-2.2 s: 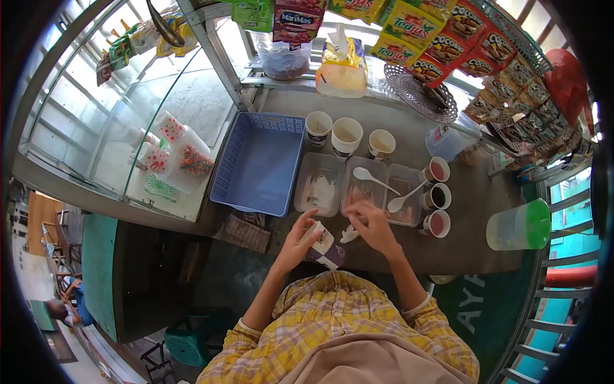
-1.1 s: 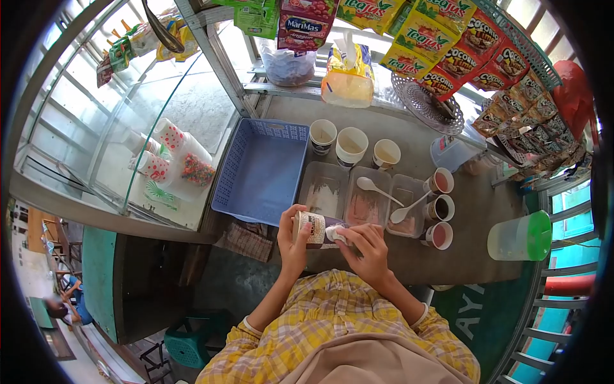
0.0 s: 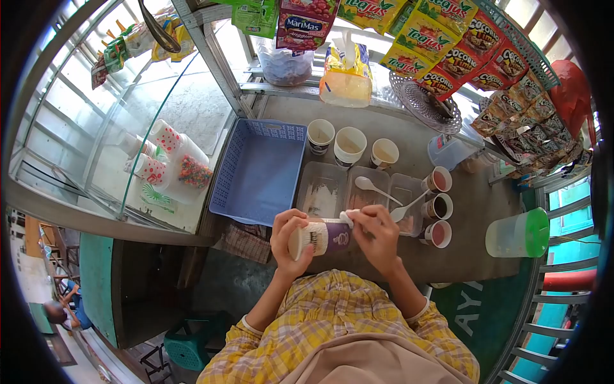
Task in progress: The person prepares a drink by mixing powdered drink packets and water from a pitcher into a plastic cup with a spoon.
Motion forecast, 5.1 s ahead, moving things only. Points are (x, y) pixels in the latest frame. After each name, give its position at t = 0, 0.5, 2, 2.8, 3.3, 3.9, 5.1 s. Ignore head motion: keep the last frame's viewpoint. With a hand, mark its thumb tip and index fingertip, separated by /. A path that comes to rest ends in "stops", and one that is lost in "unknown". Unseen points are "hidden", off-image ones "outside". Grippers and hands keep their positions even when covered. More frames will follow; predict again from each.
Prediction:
purple and brown printed paper cup: (321, 238) (319, 241) (299, 224) (308, 249) (297, 233) (313, 229) (315, 222)
crumpled white tissue: (348, 218) (356, 216) (333, 220) (347, 245) (339, 246) (345, 238) (350, 230)
left hand: (315, 243)/(304, 220) (309, 252)/(297, 226) (278, 220)/(274, 205) (304, 261)/(292, 231) (271, 235)/(270, 211) (305, 234)/(286, 207) (302, 221)/(288, 207)
right hand: (355, 223)/(351, 214) (362, 221)/(358, 209) (334, 230)/(336, 220) (353, 251)/(348, 244) (341, 248)/(336, 235) (348, 241)/(348, 234) (346, 233)/(355, 222)

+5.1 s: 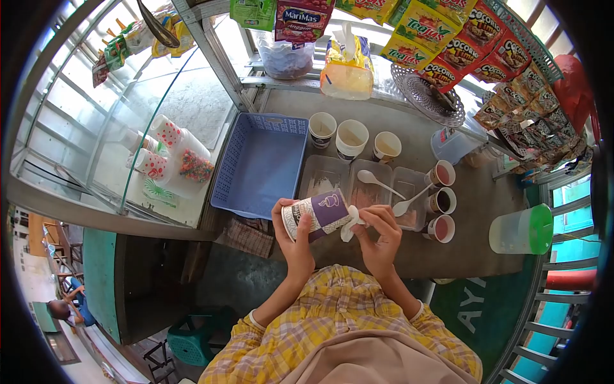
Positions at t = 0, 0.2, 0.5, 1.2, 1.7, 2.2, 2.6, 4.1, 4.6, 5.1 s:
crumpled white tissue: (351, 223) (353, 224) (354, 220) (350, 225) (350, 226) (345, 232) (341, 235) hidden hidden hidden
left hand: (303, 214)/(288, 200) (310, 219)/(291, 204) (310, 218)/(290, 202) (308, 212)/(295, 200) (315, 219)/(292, 201) (304, 216)/(291, 195) (303, 225)/(296, 200) unknown
right hand: (347, 226)/(356, 215) (349, 226)/(358, 215) (349, 224)/(356, 214) (346, 225)/(356, 215) (344, 227)/(354, 216) (340, 231)/(353, 223) (338, 234)/(351, 226) unknown

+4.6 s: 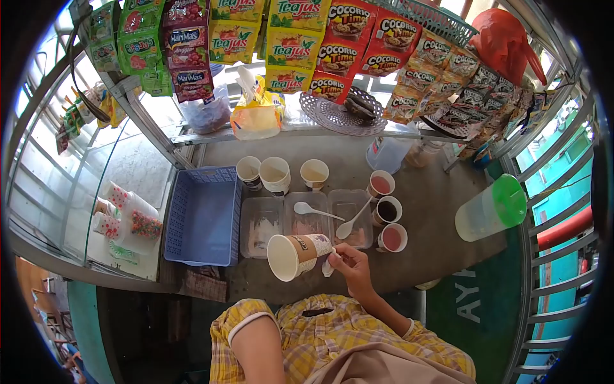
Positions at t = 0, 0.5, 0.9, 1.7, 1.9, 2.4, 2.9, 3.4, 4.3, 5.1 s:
purple and brown printed paper cup: hidden hidden (292, 253) (275, 251) (269, 255) (279, 254) (280, 251) (283, 249) (296, 256) (293, 249)
crumpled white tissue: hidden hidden (322, 265) (282, 269) (294, 255) (302, 258) (314, 245) (317, 252) (327, 239) (328, 247)

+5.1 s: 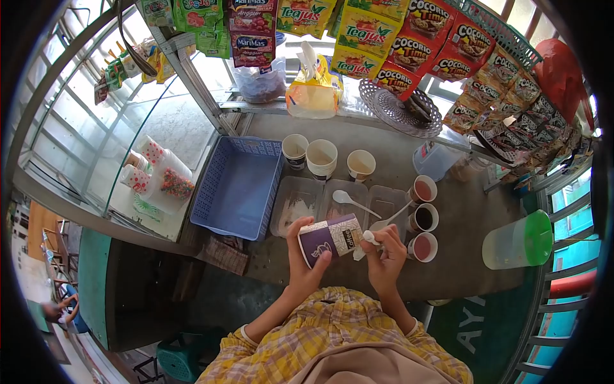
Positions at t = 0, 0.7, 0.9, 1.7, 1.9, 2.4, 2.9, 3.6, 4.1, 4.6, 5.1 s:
purple and brown printed paper cup: (330, 239) (329, 239) (326, 240) (328, 251) (328, 252) (327, 248) (331, 239) (321, 236) (325, 240) (343, 262) (331, 260)
crumpled white tissue: (365, 244) (369, 241) (373, 233) (376, 246) (369, 256) (367, 255) (334, 265) (351, 249) (354, 256) (355, 242) (352, 240)
left hand: (330, 250)/(307, 221) (326, 247)/(307, 221) (319, 246)/(302, 221) (305, 235)/(323, 228) (307, 237)/(319, 228) (318, 245)/(310, 227) (323, 239)/(312, 224) (297, 226)/(310, 223) (313, 235)/(309, 221) (363, 273)/(339, 240) (353, 267)/(331, 236)
right hand: (357, 241)/(365, 234) (360, 239)/(366, 230) (373, 236)/(376, 225) (367, 247)/(375, 235) (360, 252)/(367, 240) (361, 249)/(358, 242) (337, 263)/(334, 254) (346, 252)/(347, 245) (350, 253)/(354, 247) (358, 243)/(356, 238) (354, 244)/(355, 239)

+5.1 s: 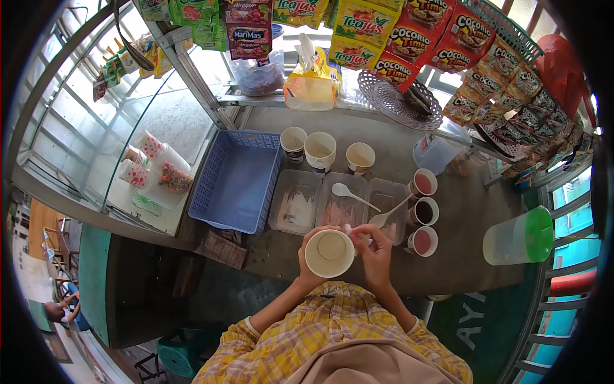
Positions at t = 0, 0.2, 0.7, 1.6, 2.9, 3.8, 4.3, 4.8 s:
purple and brown printed paper cup: (329, 253) (314, 243) (286, 252) (319, 261) (305, 242) (311, 240) stops
crumpled white tissue: (348, 230) (340, 250) (274, 248) stops
white plastic spoon: (351, 195) (351, 195) (351, 195) (363, 208) (348, 222) (349, 221) (349, 223) (344, 226)
left hand: (352, 260)/(329, 228) (335, 250)/(308, 226) (308, 256)/(278, 237) (326, 277)/(311, 244) (315, 254)/(289, 228) (321, 252)/(298, 226) stops
right hand: (353, 237)/(354, 232) (335, 248)/(335, 239) (366, 213)/(369, 197) (384, 210)/(377, 209) (372, 225)/(363, 228) (372, 223)/(364, 225) (377, 222)/(367, 224) (374, 229)/(366, 229)

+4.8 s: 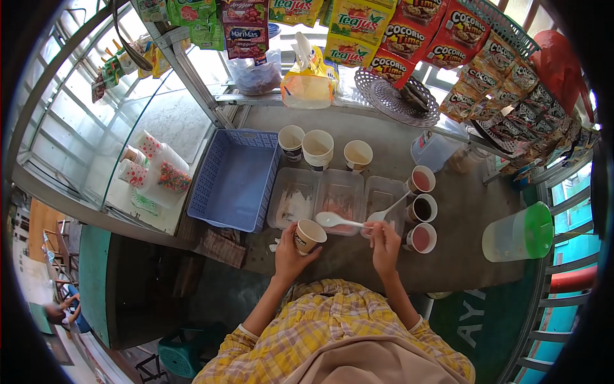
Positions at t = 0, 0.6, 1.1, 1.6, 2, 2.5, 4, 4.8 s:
purple and brown printed paper cup: (309, 236) (307, 236) (311, 236) (308, 237) (306, 238) (300, 241) (467, 257) (456, 247)
white plastic spoon: (342, 222) (347, 221) (334, 230) (344, 225) (346, 224) (347, 222) (476, 258) (484, 239)
left hand: (319, 249)/(296, 223) (315, 248)/(294, 222) (318, 248)/(297, 222) (318, 249)/(293, 224) (314, 251)/(293, 224) (309, 254)/(287, 226) (466, 274)/(464, 240) (455, 263)/(453, 229)
right hand: (372, 225)/(364, 226) (373, 220)/(364, 222) (370, 227)/(360, 228) (367, 222)/(361, 224) (369, 223)/(362, 225) (385, 229)/(371, 230) (541, 261)/(541, 256) (501, 235)/(491, 237)

